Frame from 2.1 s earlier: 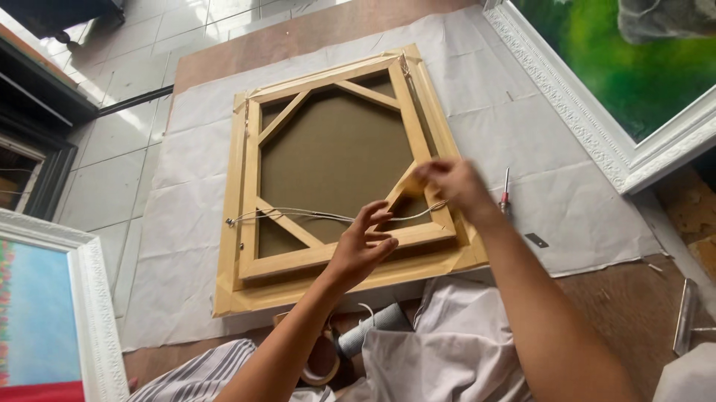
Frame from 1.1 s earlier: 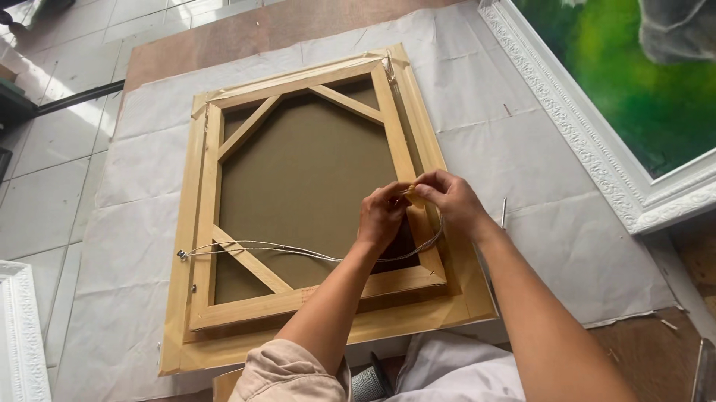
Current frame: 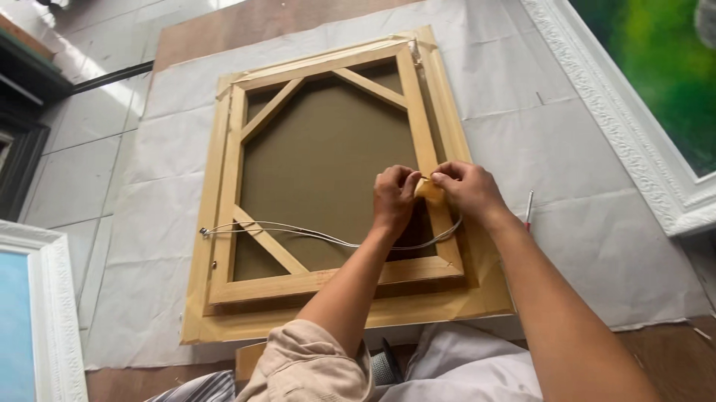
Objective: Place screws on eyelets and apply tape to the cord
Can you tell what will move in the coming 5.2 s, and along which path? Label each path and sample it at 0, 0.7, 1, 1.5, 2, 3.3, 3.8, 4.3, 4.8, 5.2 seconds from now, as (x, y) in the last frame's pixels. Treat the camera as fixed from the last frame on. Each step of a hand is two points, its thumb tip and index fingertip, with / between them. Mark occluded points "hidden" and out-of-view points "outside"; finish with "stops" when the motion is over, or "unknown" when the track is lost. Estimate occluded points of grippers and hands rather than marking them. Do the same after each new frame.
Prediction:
left hand: (419, 173)/(416, 177) (416, 169)/(414, 176) (416, 168)/(414, 176) (415, 169)/(414, 178) (416, 169)/(414, 178) (415, 169)/(414, 180) (454, 236)/(423, 230) (418, 198)/(408, 179) (414, 195)/(416, 182) (419, 195)/(418, 193)
right hand: (435, 175)/(435, 172) (430, 174)/(435, 161) (432, 175)/(436, 159) (450, 172)/(453, 164) (428, 166)/(429, 172) (430, 179)/(431, 177) (441, 170)/(439, 169) (438, 181)/(432, 172) (436, 182)/(428, 172) (430, 195)/(425, 172)

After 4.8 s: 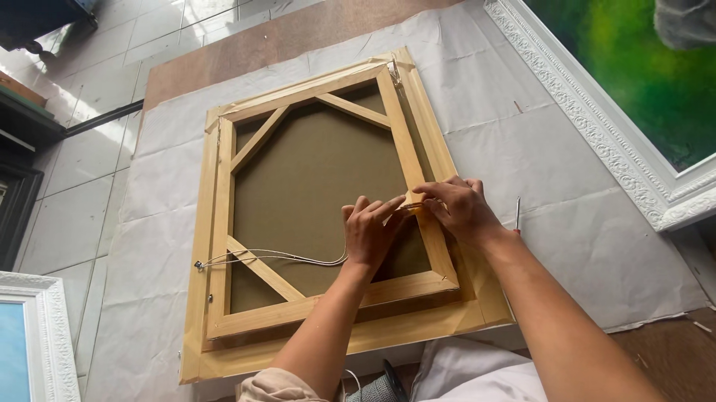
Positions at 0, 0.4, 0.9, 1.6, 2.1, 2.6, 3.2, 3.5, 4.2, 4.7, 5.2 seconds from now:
right hand: (424, 199)/(415, 190) (420, 212)/(413, 189) (415, 212)/(413, 181) (411, 207)/(412, 181) (420, 200)/(416, 179) (426, 212)/(426, 209) (423, 211)/(422, 212) (438, 208)/(437, 208) (410, 207)/(410, 192) (425, 196)/(418, 188) (420, 199)/(415, 196)

